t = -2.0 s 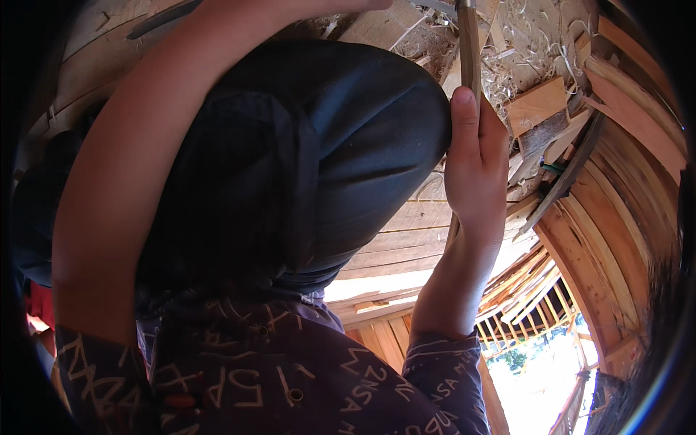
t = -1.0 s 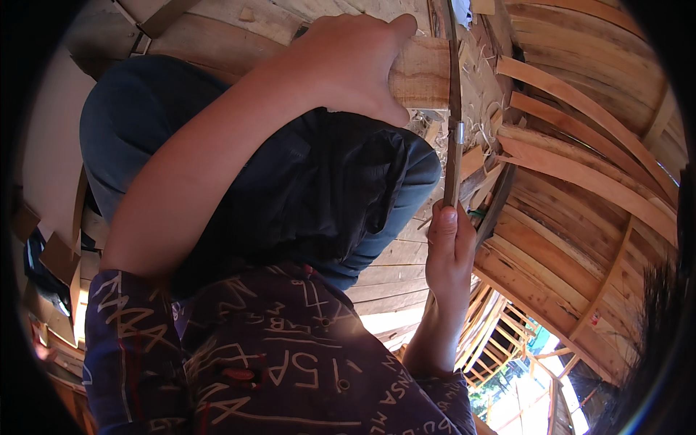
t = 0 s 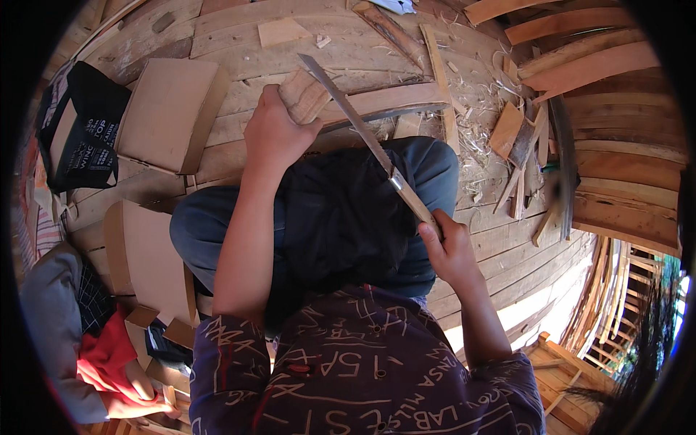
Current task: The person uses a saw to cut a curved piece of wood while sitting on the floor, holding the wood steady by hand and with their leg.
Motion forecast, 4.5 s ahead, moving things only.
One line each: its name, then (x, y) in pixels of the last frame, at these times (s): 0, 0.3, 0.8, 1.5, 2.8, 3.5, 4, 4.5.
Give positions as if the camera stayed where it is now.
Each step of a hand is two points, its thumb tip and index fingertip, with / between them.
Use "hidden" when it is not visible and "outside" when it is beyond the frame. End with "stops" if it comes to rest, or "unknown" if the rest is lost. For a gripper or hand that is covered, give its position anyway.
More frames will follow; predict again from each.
hand saw with long wooden handle: (396, 179) (409, 162) (376, 150) (371, 151) (378, 152) (361, 149) (360, 150) (355, 155)
small flat wooden block: (301, 98) (316, 102) (321, 114) (323, 114) (323, 107) (315, 113) (318, 114) (313, 120)
left hand: (314, 123)/(282, 95) (324, 126)/(290, 94) (327, 138)/(305, 101) (324, 137)/(306, 104) (320, 130)/(305, 85) (309, 135)/(300, 91) (310, 135)/(305, 91) (309, 147)/(294, 101)
right hand: (418, 225)/(427, 227) (411, 217)/(429, 209) (398, 201)/(405, 188) (389, 206)/(398, 199) (391, 202)/(399, 198) (374, 194)/(378, 189) stops

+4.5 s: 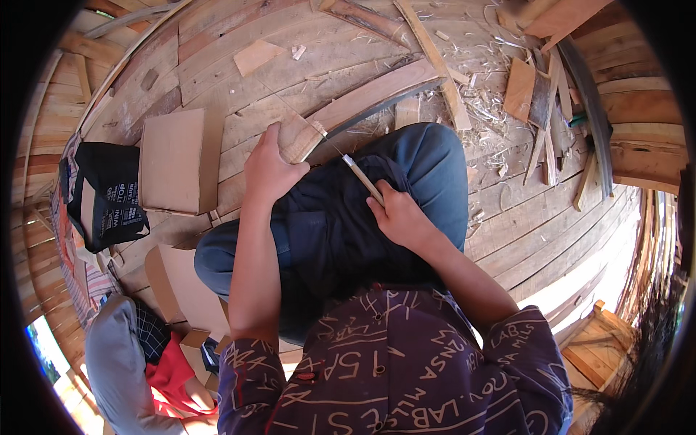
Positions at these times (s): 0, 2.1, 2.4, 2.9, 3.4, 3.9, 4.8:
hand saw with long wooden handle: (349, 161) (449, 97) (439, 111) (439, 121) (439, 119) (451, 128) (421, 94)
small flat wooden block: (298, 138) (347, 106) (376, 91) (375, 88) (376, 88) stops
left hand: (301, 165)/(276, 125) (358, 125)/(329, 90) (389, 105)/(361, 77) (389, 100)/(363, 75) (389, 97)/(363, 74) (392, 93)/(363, 71) (387, 90)/(358, 73)
right hand: (371, 198)/(379, 194) (464, 133)/(475, 126) (449, 135)/(453, 124) (446, 141)/(447, 132) (445, 140)/(446, 132) (456, 149)/(456, 141) (433, 117)/(434, 112)

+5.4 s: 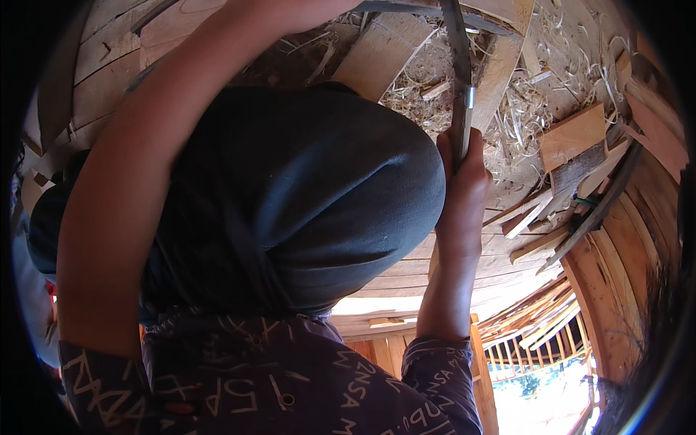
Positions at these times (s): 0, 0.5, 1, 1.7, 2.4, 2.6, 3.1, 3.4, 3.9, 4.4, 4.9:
hand saw with long wooden handle: (463, 96) (460, 42) (461, 61) (475, 117) (460, 97) (462, 24) (463, 12) (476, 119) (474, 48) (471, 62) (474, 34)
left hand: outside outside (402, 1)/outside outside outside outside outside outside outside outside (418, 1)/outside
right hand: (442, 139)/(449, 135) (442, 95)/(453, 91) (439, 119)/(453, 110) (452, 158)/(456, 155) (439, 153)/(445, 147) (447, 87)/(453, 85) (448, 76)/(454, 74) (453, 155)/(459, 151) (448, 113)/(456, 109) (449, 136)/(453, 133) (454, 123)/(457, 126)

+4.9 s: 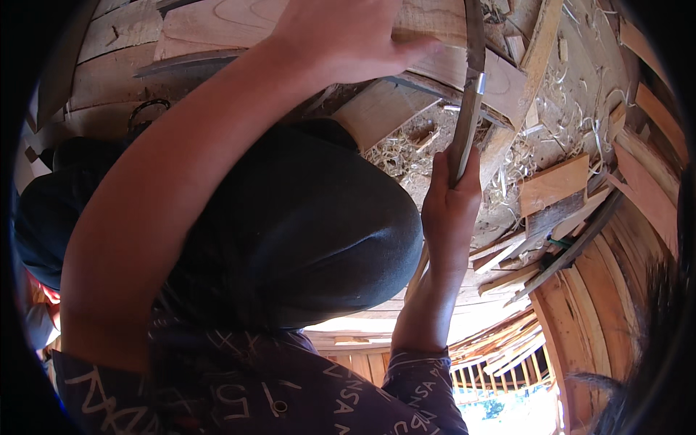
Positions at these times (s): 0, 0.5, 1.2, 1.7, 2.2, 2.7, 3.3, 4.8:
hand saw with long wooden handle: (475, 83) (476, 74) (469, 94) (477, 85) (477, 84) (507, 125) (209, 282) (111, 256)
small flat wooden block: (424, 20) (423, 22) (428, 24) (432, 38) (430, 35) outside hidden (95, 111)
right hand: (441, 169)/(443, 171) (444, 153)/(447, 153) (442, 164)/(446, 164) (447, 163)/(447, 161) (433, 172)/(430, 176) (407, 263)/(419, 253) (249, 347)/(278, 341) (186, 346)/(234, 338)

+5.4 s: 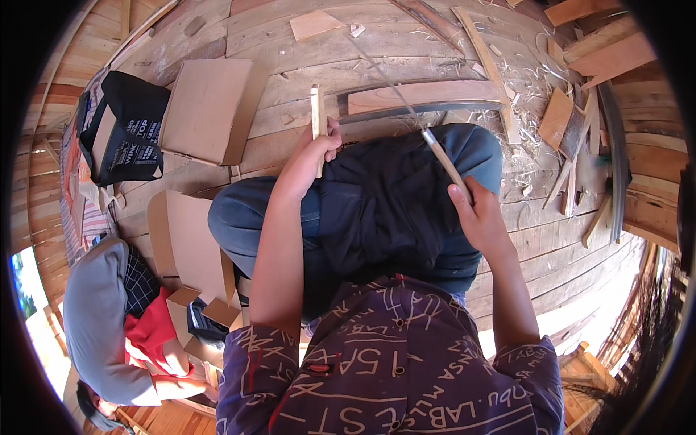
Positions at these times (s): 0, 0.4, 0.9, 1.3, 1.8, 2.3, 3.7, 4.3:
hand saw with long wooden handle: (428, 137) (455, 123) (461, 117) (461, 117) (468, 122) (490, 131) (469, 96) (471, 97)
small flat wooden block: (319, 122) (332, 124) (337, 125) (338, 126) (343, 124) (430, 82) (439, 88) (442, 87)
left hand: (334, 141)/(340, 126) (352, 143)/(348, 128) (354, 143)/(357, 128) (356, 144)/(357, 129) (363, 145)/(353, 127) (436, 99)/(409, 74) (444, 94)/(416, 72) (445, 90)/(416, 70)
right hand: (450, 185)/(460, 196) (470, 167)/(464, 191) (476, 161)/(465, 190) (473, 162)/(464, 190) (484, 168)/(469, 183) (498, 164)/(496, 163) (484, 129)/(486, 134) (487, 136)/(489, 142)

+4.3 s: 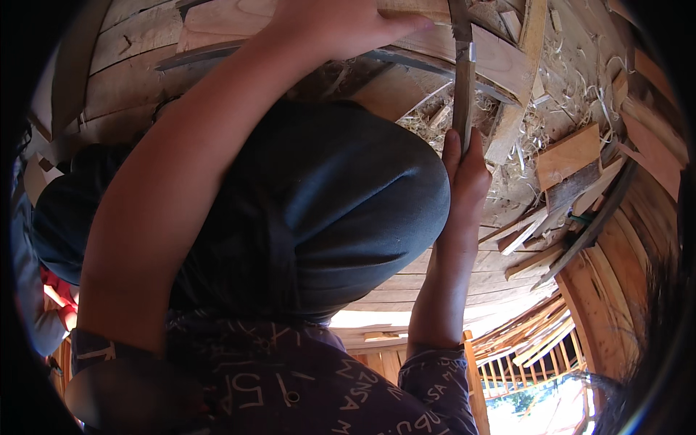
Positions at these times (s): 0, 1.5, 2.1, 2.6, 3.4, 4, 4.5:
hand saw with long wooden handle: (464, 52) (465, 40) (469, 43) (464, 45) (467, 81) (461, 64) (461, 63)
left hand: (415, 18)/outside (420, 16)/outside (421, 21)/outside (422, 21)/outside (429, 19)/outside (414, 14)/outside (417, 15)/outside
right hand: (451, 135)/(450, 141) (449, 132)/(453, 139) (453, 137)/(455, 143) (446, 143)/(449, 149) (443, 175)/(446, 181) (444, 159)/(445, 169) (443, 160)/(445, 168)

